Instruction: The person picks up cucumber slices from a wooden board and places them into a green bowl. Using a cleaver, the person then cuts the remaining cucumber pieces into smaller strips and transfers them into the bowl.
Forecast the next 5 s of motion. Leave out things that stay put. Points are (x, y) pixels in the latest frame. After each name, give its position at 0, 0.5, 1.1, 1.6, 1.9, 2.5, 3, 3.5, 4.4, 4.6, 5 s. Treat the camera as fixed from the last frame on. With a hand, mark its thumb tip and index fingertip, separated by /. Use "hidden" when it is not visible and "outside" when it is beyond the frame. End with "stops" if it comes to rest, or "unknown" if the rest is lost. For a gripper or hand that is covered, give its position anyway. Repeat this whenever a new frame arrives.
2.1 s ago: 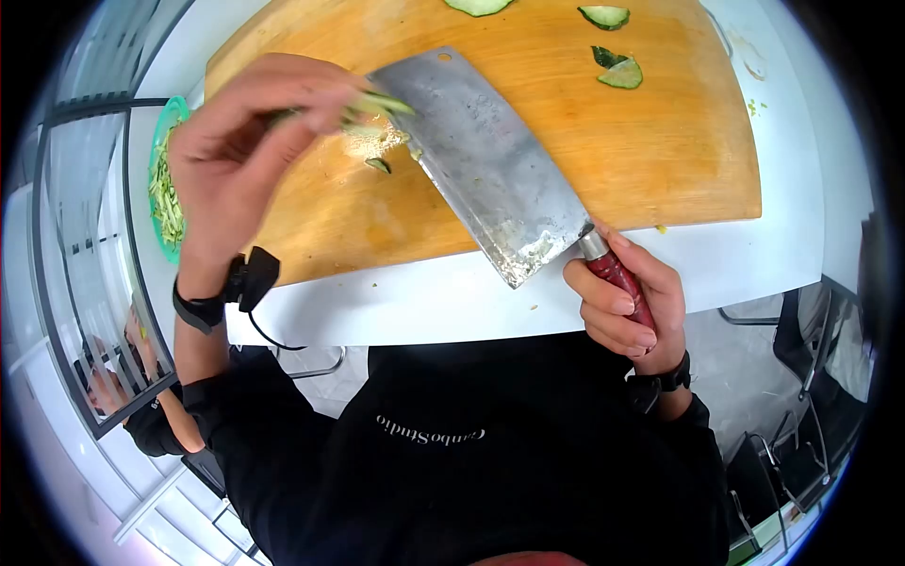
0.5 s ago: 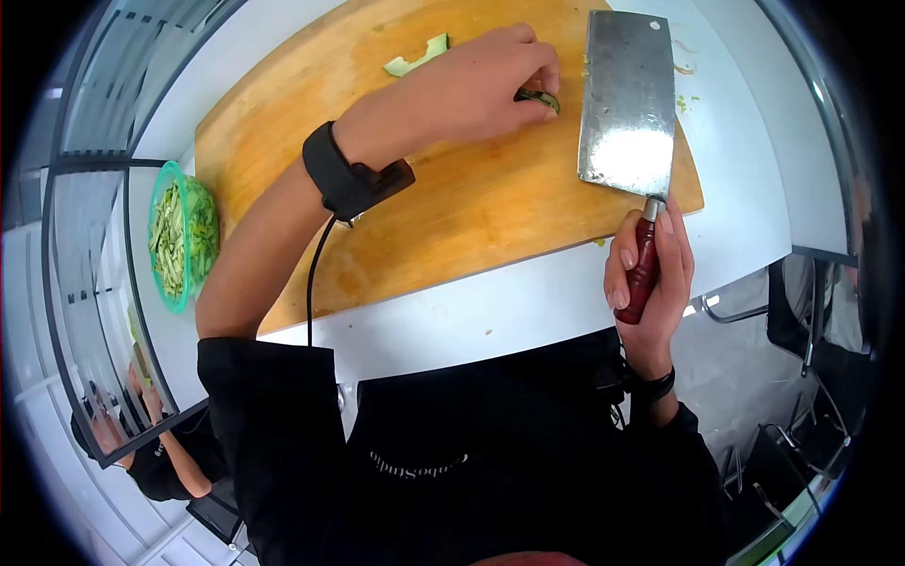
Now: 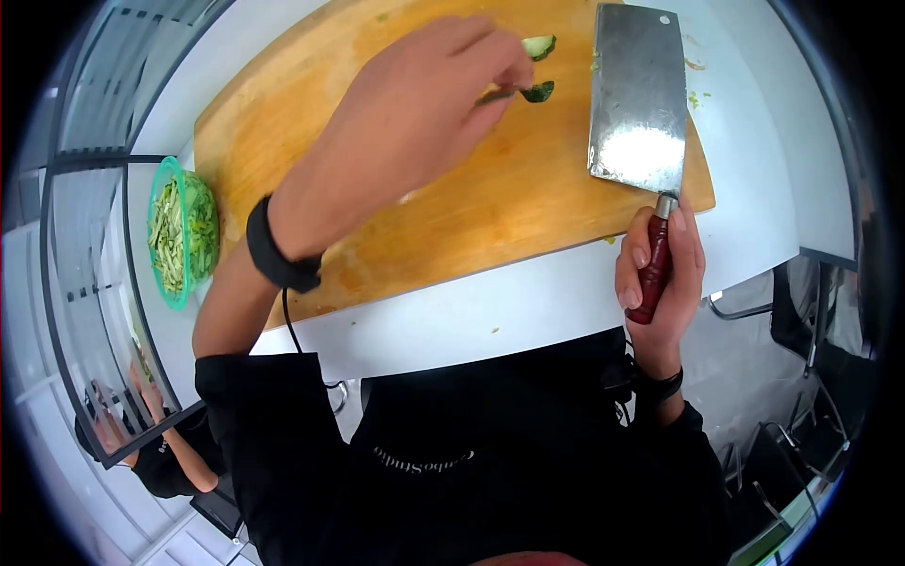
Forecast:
steel cleaver with red handle: (639, 119) (623, 114) (505, 150) (418, 106) (459, 108) (465, 134) (456, 139) (461, 130) (461, 126) stops
pale half-moon cucumber slice: (495, 96) (496, 199) stops
left hand: (497, 112)/(506, 88) (451, 284)/(485, 218) (445, 294)/(478, 218) (438, 286)/(470, 220) (436, 286)/(468, 225) (442, 284)/(475, 223) (441, 278)/(471, 224) (440, 279)/(467, 230) (435, 278)/(463, 230) (437, 286)/(457, 252) (449, 312)/(434, 310)
right hand: (681, 216)/(653, 171) (664, 220)/(642, 171) (592, 286)/(574, 228) (503, 187)/(484, 132) (551, 224)/(530, 155) (556, 255)/(538, 195) (546, 253)/(534, 188) (554, 263)/(532, 196) (553, 258)/(536, 193) (556, 258)/(539, 191) (566, 249)/(549, 189)

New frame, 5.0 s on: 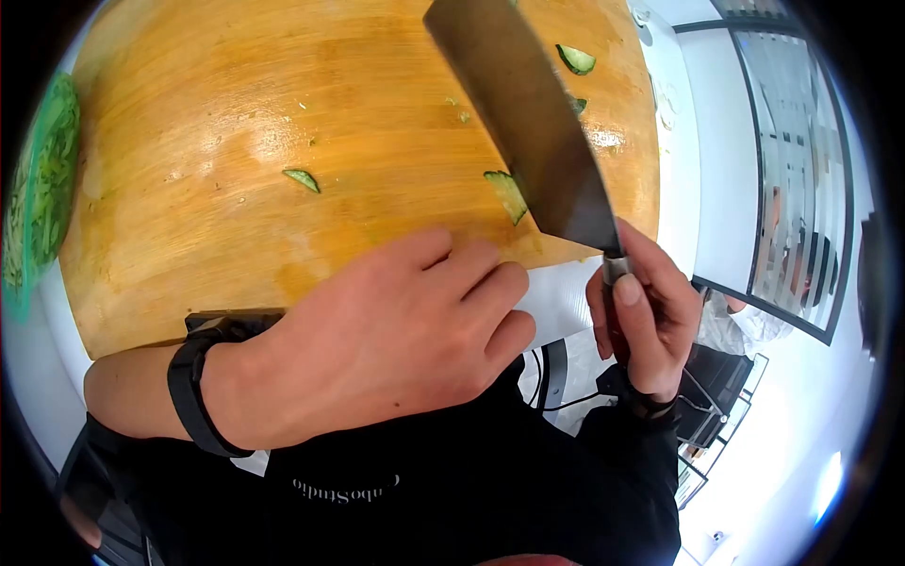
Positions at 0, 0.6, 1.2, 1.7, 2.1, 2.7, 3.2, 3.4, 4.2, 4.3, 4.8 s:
steel cleaver with red handle: (534, 120) (518, 133) (527, 125) (540, 126) (520, 127) (580, 171) (510, 169) (495, 164) (484, 160) (483, 160) (548, 143)
pale half-moon cucumber slice: (506, 195) (506, 195) (506, 195) (506, 195) (506, 195) (506, 195) (481, 205) (465, 205) (87, 96) hidden hidden
left hand: (458, 330)/(451, 332) (445, 334)/(445, 329) (433, 338)/(440, 326) (408, 351)/(408, 338) (408, 348)/(414, 333) (426, 333)/(461, 238) (426, 299)/(486, 219) (421, 259)/(499, 211) unknown
right hand: (628, 284)/(608, 221) (616, 296)/(599, 231) (620, 293)/(599, 222) (619, 290)/(603, 225) (620, 292)/(603, 226) (643, 280)/(612, 235) (592, 277)/(552, 236) (587, 270)/(540, 235) (582, 254)/(526, 222) (582, 255)/(526, 223) (600, 268)/(559, 217)

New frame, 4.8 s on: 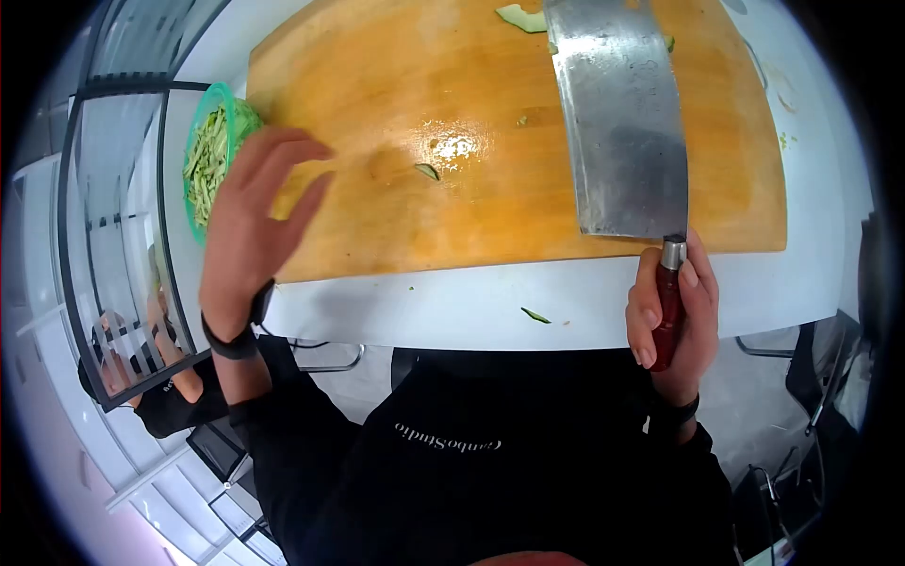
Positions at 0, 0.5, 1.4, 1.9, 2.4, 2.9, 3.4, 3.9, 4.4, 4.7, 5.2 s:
steel cleaver with red handle: (625, 130) (631, 136) (628, 162) (631, 137) (751, 144) (753, 152) (748, 151) (746, 150) (747, 146) (689, 112) (570, 99)
dark green cucumber skin piece: (660, 90) (660, 90) (660, 90) (660, 90) (660, 90) (660, 90) (665, 98) (580, 142) (567, 158) stops
thin dark cucumber strip: (536, 316) (536, 316) (547, 316) (504, 297) (191, 169) hidden hidden hidden hidden hidden hidden
left hand: (314, 180)/(314, 154) (417, 180)/(417, 163) (518, 315)/(531, 302) (465, 288)/(478, 283) (190, 180)/(187, 168) (514, 64)/(529, 40) (667, 111)/(680, 92) (570, 180)/(582, 134) (532, 243)/(559, 177) (532, 249)/(561, 174) (524, 251)/(540, 182)
right hand: (689, 261)/(651, 205) (690, 264)/(656, 208) (687, 255)/(650, 201) (695, 253)/(654, 215) (748, 280)/(741, 221) (754, 273)/(747, 218) (751, 270)/(743, 215) (751, 271)/(740, 218) (751, 271)/(737, 215) (726, 280)/(718, 213) (676, 258)/(657, 183)

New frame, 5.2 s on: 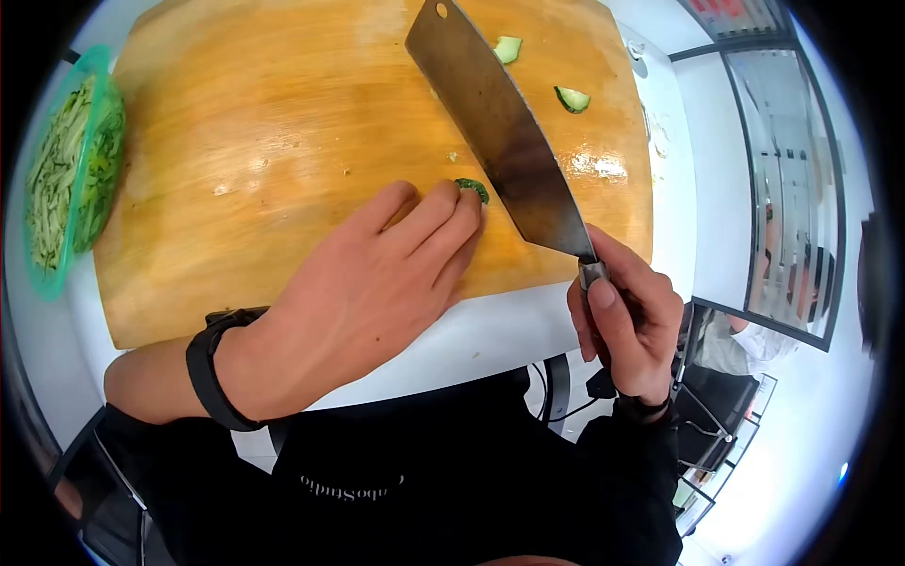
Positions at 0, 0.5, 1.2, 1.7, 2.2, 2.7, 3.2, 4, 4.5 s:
steel cleaver with red handle: (506, 141) (510, 131) (485, 139) (507, 129) (505, 127) (503, 125) (493, 128) (495, 131) (507, 162)
left hand: (428, 289)/(452, 219) (427, 285)/(453, 225) (418, 280)/(436, 228) (416, 276)/(438, 229) (417, 277)/(438, 230) (415, 275)/(436, 227) (417, 276)/(439, 230) (408, 270)/(442, 225) (413, 276)/(442, 222)
right hand: (599, 286)/(578, 225) (598, 281)/(576, 223) (577, 274)/(554, 221) (597, 277)/(578, 214) (601, 273)/(577, 208) (598, 274)/(576, 206) (588, 277)/(565, 215) (591, 278)/(570, 218) (605, 262)/(568, 222)

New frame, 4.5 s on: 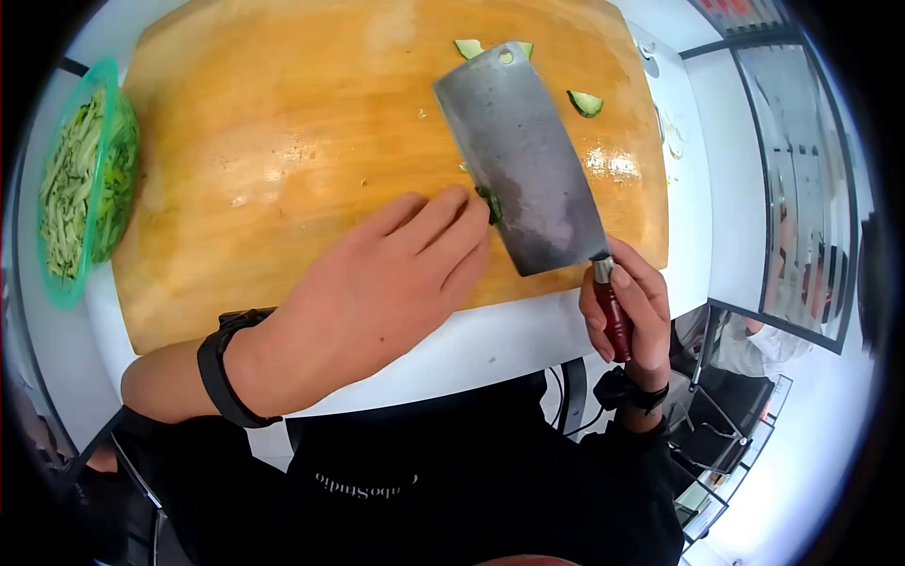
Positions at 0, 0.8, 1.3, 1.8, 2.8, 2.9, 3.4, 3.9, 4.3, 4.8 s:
steel cleaver with red handle: (523, 170) (497, 195) (516, 190) (556, 177) (636, 187) (636, 187) (629, 187) (624, 155) (578, 165) (544, 165)
dark green cucumber skin piece: (489, 205) (340, 171) (206, 156) hidden hidden hidden hidden hidden hidden hidden
C-shaped cucumber slice: (492, 51) (492, 51) (492, 51) (492, 51) (499, 61) (493, 80) (506, 161) (527, 206) (516, 198) (521, 206)
left hand: (432, 284)/(459, 231) (436, 250)/(499, 226) (193, 176)/(205, 144) unknown
right hand: (621, 269)/(584, 229) (605, 277)/(549, 259) (598, 278)/(556, 243) (610, 286)/(580, 241) (640, 277)/(619, 245) (641, 278)/(620, 246) (637, 279)/(617, 239) (644, 292)/(633, 237) (643, 297)/(627, 246) (629, 290)/(608, 240)

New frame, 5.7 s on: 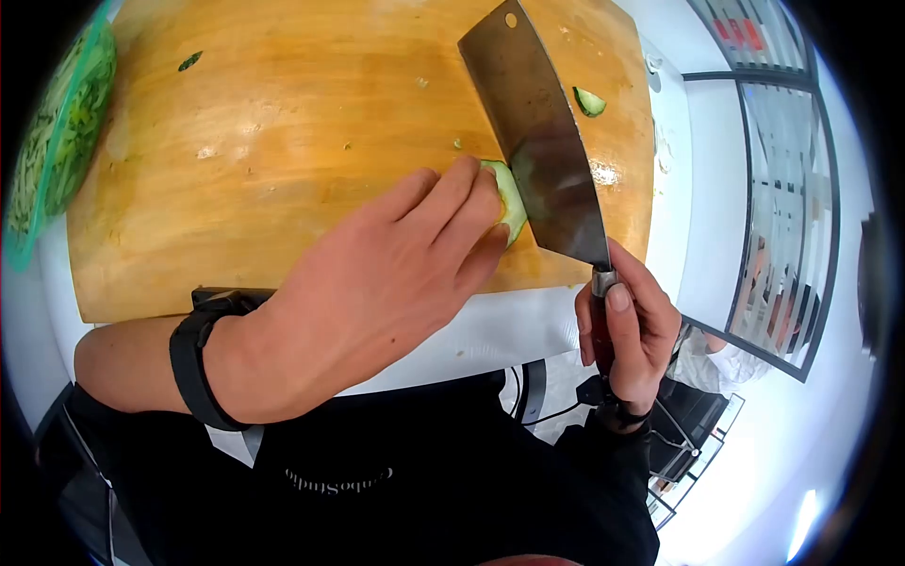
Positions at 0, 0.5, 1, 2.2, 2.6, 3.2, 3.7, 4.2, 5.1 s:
left hand: (425, 281)/(478, 226) (428, 280)/(475, 225) (431, 279)/(476, 224) (433, 278)/(471, 228) (427, 278)/(463, 226) (428, 277)/(462, 228) (425, 277)/(461, 228) (426, 276)/(456, 226) (421, 271)/(447, 221)
right hand: (615, 290)/(595, 238) (612, 291)/(593, 238) (611, 293)/(591, 240) (616, 302)/(597, 247) (609, 300)/(589, 248) (618, 310)/(601, 253) (614, 313)/(596, 257) (610, 312)/(592, 257) (621, 317)/(601, 259)

